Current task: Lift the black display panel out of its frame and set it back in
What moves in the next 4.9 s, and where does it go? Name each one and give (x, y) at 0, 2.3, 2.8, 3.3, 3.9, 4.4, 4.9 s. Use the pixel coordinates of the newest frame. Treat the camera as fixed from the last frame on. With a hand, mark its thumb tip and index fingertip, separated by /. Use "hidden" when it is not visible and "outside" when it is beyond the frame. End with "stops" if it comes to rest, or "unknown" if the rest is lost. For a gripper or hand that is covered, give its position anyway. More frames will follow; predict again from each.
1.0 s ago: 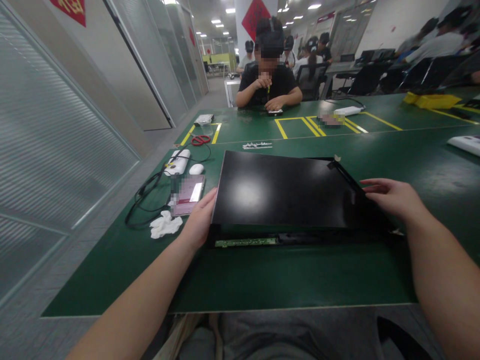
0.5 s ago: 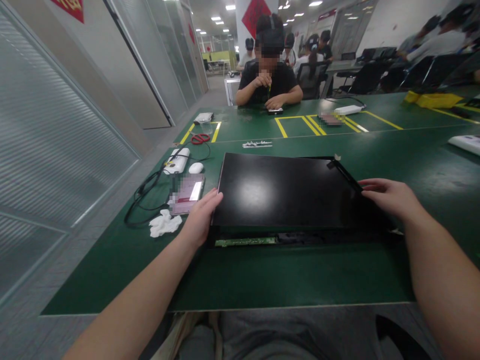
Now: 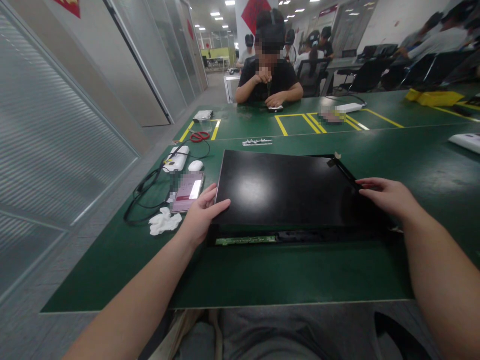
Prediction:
black display panel: (289, 187) (332, 165) (400, 154) (411, 158) (399, 160) (393, 161) (387, 162)
left hand: (232, 201)/(228, 188) (229, 201)/(225, 184) (231, 215)/(229, 196) (225, 214)/(228, 201) (216, 215)/(229, 200) (220, 215)/(230, 201) (222, 215)/(231, 202)
right hand: (359, 191)/(356, 185) (427, 174)/(426, 159) (443, 175)/(458, 170) (448, 175)/(456, 174) (421, 182)/(431, 178) unknown

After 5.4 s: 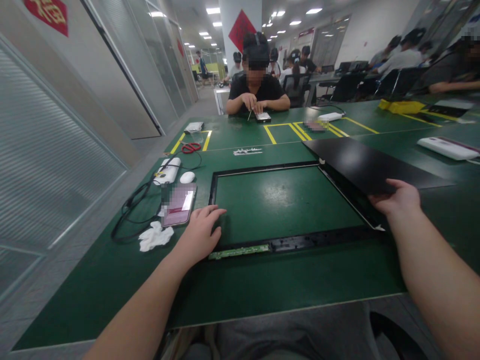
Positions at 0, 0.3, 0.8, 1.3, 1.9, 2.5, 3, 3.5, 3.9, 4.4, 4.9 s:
black display panel: (367, 164) (373, 160) (351, 158) (293, 180) (262, 194) (268, 198) (268, 198) (274, 199) stops
left hand: (217, 227)/(226, 213) (219, 227)/(225, 212) (213, 206)/(208, 191) (201, 199)/(206, 194) (186, 199)/(189, 184) (200, 203)/(197, 184) (205, 203)/(201, 186) (219, 207)/(215, 188) (217, 203)/(214, 192) (214, 201)/(212, 193) (218, 205)/(214, 196)
right hand: (384, 181)/(386, 176) (387, 177)/(394, 172) (410, 176)/(415, 161) (376, 180)/(360, 168) (342, 191)/(336, 182) (355, 186)/(346, 178) (353, 185)/(347, 181) (355, 183)/(351, 181) (357, 183)/(351, 183) (352, 184)/(349, 184) unknown

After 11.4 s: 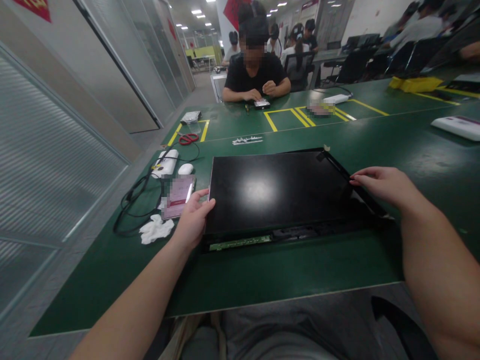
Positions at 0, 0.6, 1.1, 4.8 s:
left hand: (220, 202)/(212, 191) (219, 200)/(213, 191) (220, 207)/(218, 203) (219, 210)/(222, 202)

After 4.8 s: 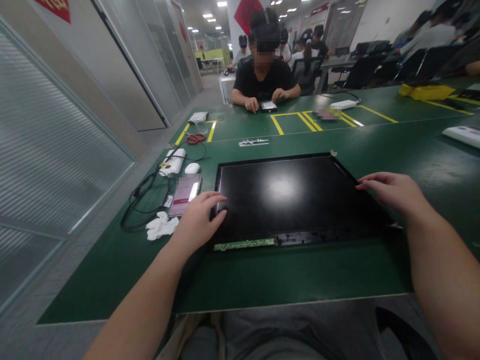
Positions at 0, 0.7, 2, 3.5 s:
black display panel: (289, 196) (288, 195) (283, 196) (286, 186)
left hand: (224, 210)/(227, 203) (212, 214)/(221, 200) (226, 198)/(210, 187) (215, 200)/(214, 173)

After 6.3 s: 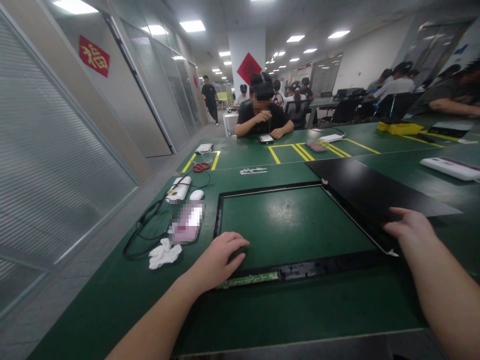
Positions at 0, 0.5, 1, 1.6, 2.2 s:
black display panel: (371, 189) hidden hidden (289, 209) (278, 217)
left hand: (242, 254)/(251, 248) (242, 256)/(252, 248) (231, 229)/(231, 217) (215, 223)/(217, 205) (214, 232)/(209, 210)

